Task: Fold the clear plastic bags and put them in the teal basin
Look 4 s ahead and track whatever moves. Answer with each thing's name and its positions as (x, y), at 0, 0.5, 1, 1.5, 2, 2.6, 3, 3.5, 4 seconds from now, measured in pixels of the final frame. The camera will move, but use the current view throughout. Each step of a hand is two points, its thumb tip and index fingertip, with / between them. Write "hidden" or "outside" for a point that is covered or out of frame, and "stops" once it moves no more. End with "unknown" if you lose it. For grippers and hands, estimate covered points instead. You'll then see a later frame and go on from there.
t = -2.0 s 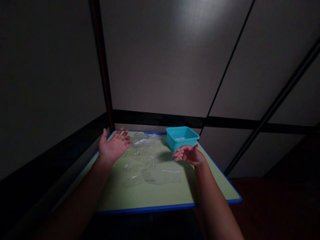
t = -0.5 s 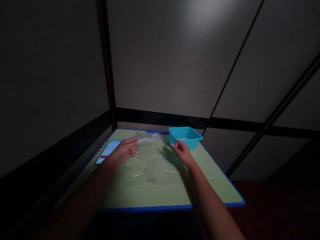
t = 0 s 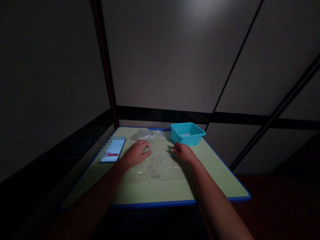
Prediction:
left hand: (151, 151)/(150, 150) (145, 152)/(144, 150) (144, 153)/(141, 150) (145, 152)/(141, 151) (144, 153)/(141, 151) (144, 150)/(143, 146) (146, 148)/(144, 145) (145, 144)/(144, 141) (145, 144)/(144, 141)
right hand: (172, 151)/(174, 151) (176, 153)/(177, 153) (180, 152)/(182, 152) (179, 154)/(181, 152) (177, 154)/(180, 153) (176, 155)/(179, 154) stops

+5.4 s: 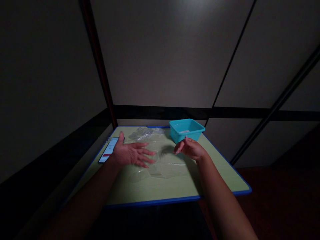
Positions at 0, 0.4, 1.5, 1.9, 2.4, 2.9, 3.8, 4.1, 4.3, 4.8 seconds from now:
left hand: (132, 133)/(149, 146) (137, 135)/(157, 153) (131, 128)/(141, 128) (142, 138)/(142, 136) (150, 147)/(147, 151) (145, 141)/(145, 145) (146, 141)/(146, 146) (146, 142)/(146, 146) stops
right hand: (182, 134)/(177, 150) (176, 141)/(163, 152) (185, 130)/(169, 134) (173, 138)/(170, 139) (166, 148)/(168, 149) (161, 170)/(165, 173) (152, 193)/(143, 187) (150, 195)/(140, 181) (150, 195)/(139, 180) (159, 166)/(153, 162)

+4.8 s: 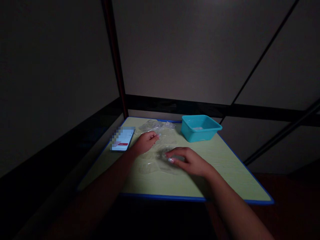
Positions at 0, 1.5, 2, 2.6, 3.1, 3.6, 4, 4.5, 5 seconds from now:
left hand: (159, 137)/(158, 141) (165, 161)/(166, 146) (166, 160)/(166, 145) (167, 163)/(168, 146) (167, 164)/(168, 146) (167, 159)/(168, 144) (164, 149)/(164, 140) stops
right hand: (171, 161)/(164, 157) (175, 173)/(172, 146) (175, 172)/(172, 147) (171, 174)/(170, 147) (174, 167)/(174, 146) (179, 162)/(179, 145) (176, 158)/(174, 144) (171, 197)/(168, 180) (168, 192)/(167, 174)

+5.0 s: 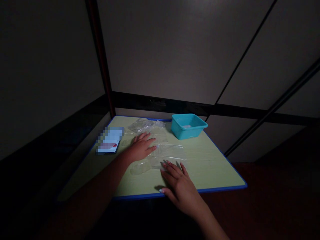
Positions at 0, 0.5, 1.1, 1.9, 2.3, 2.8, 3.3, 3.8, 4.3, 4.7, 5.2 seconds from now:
clear plastic bag: (160, 157) (160, 157) (162, 157) (164, 156) (164, 154) (164, 154) (164, 154) (164, 155) (165, 156) (165, 156) (167, 155)
left hand: (156, 147)/(156, 140) (160, 176)/(165, 152) (155, 165)/(166, 154) (159, 163)/(168, 162) (159, 157)/(165, 158) (160, 155)/(164, 156) (158, 152)/(160, 151) (159, 158)/(160, 153) (156, 160)/(161, 156) (151, 161)/(155, 159) (162, 158)/(161, 155)
right hand: (161, 190)/(160, 172) (163, 189)/(160, 172) (166, 179)/(162, 167) (176, 177)/(172, 161) (183, 164)/(180, 161) (187, 159)/(185, 161) stops

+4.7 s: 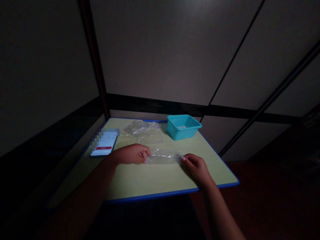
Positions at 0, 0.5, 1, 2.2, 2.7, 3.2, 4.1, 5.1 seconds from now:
left hand: (146, 162)/(150, 160) (157, 159)/(157, 155) (160, 168)/(158, 159) (160, 161)/(160, 160) unknown

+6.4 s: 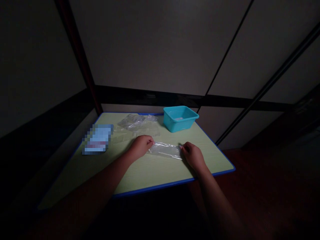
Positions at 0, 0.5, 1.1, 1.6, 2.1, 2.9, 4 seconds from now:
left hand: (153, 143)/(154, 145) (152, 144)/(154, 146) (152, 144)/(154, 146) (154, 144)/(154, 146) (153, 143)/(154, 145) (153, 143)/(154, 144) (182, 181)/(181, 156)
right hand: (181, 147)/(183, 151) (184, 148)/(182, 145) (185, 148)/(184, 143) (184, 147)/(185, 148) (183, 147)/(185, 149) (185, 148)/(184, 141) (185, 148)/(183, 141)

